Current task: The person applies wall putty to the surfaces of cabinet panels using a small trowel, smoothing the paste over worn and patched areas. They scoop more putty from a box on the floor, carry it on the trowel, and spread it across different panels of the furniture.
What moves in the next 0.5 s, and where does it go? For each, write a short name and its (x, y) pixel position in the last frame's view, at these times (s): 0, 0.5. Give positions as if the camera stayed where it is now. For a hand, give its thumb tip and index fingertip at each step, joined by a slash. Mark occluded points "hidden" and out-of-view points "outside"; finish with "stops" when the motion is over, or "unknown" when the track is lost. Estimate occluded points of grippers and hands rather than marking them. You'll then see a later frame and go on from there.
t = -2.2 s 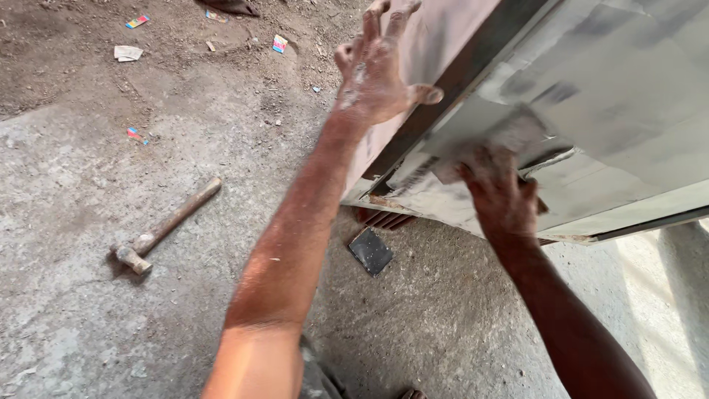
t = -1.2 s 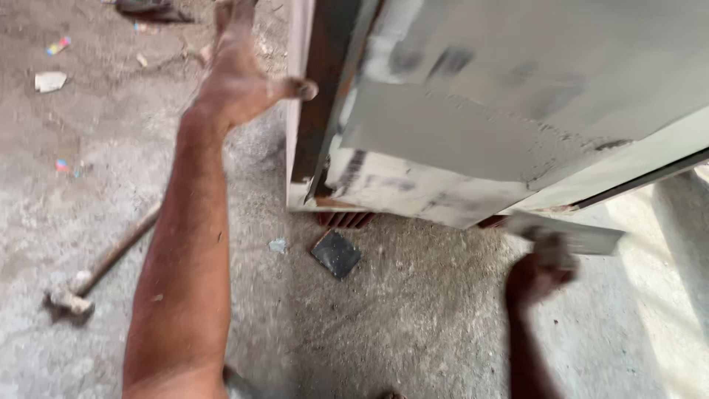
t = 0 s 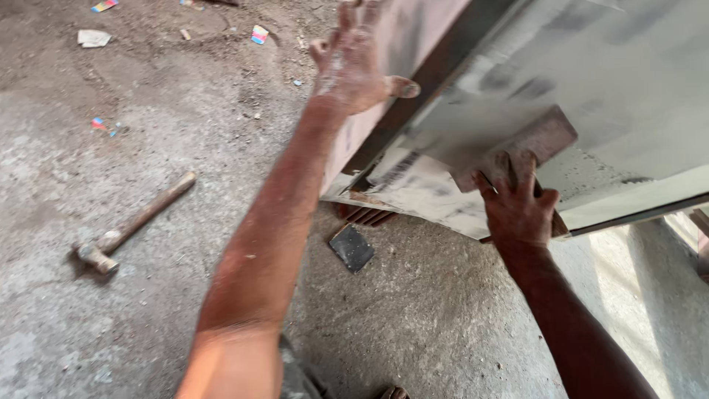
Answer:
wide flat metal putty trowel: (514, 150) (604, 217)
left hand: (421, 92)/outside (388, 92)/outside
right hand: (500, 205)/(480, 173) (574, 248)/(563, 232)

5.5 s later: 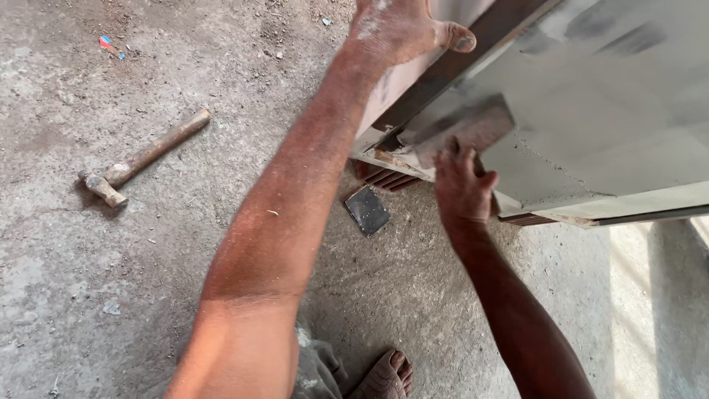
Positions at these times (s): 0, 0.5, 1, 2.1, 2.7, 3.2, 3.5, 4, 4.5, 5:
wide flat metal putty trowel: (463, 132) (551, 204) (460, 215) (468, 215) (471, 166) (462, 158) (489, 167) (475, 166) (517, 208) (529, 233)
right hand: (463, 181)/(450, 150) (527, 245)/(520, 207) (440, 233)/(443, 211) (441, 224)/(437, 199) (452, 210)/(441, 175) (459, 205)/(438, 170) (465, 217)/(451, 181) (462, 208)/(446, 177) (514, 244)/(489, 213) (503, 258)/(492, 235)

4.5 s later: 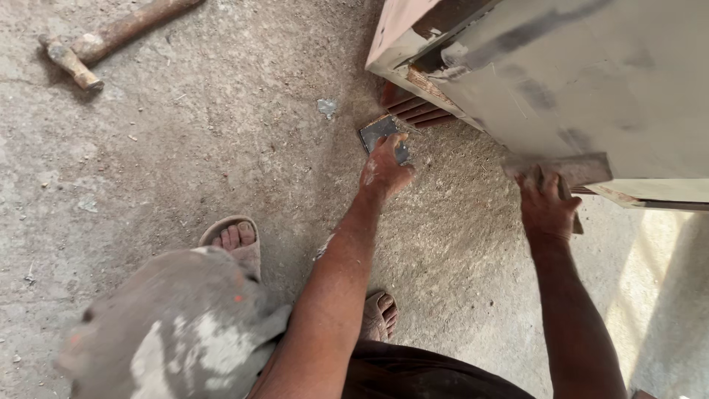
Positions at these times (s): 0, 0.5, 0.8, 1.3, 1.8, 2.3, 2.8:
wide flat metal putty trowel: (556, 171) (562, 202) (527, 108) (525, 93) (531, 98) (524, 78) (550, 160)
left hand: (411, 176)/(405, 135) (414, 181)/(415, 145) (427, 206)/(435, 170) (437, 209)/(440, 169) (444, 212)/(447, 175) (451, 215)/(452, 181) (431, 210)/(438, 183)
right hand: (539, 210)/(522, 171) (523, 222)/(519, 196) (482, 166)/(472, 125) (475, 152)/(474, 99) (482, 149)/(481, 106) (493, 147)/(478, 96) (519, 200)/(509, 162)

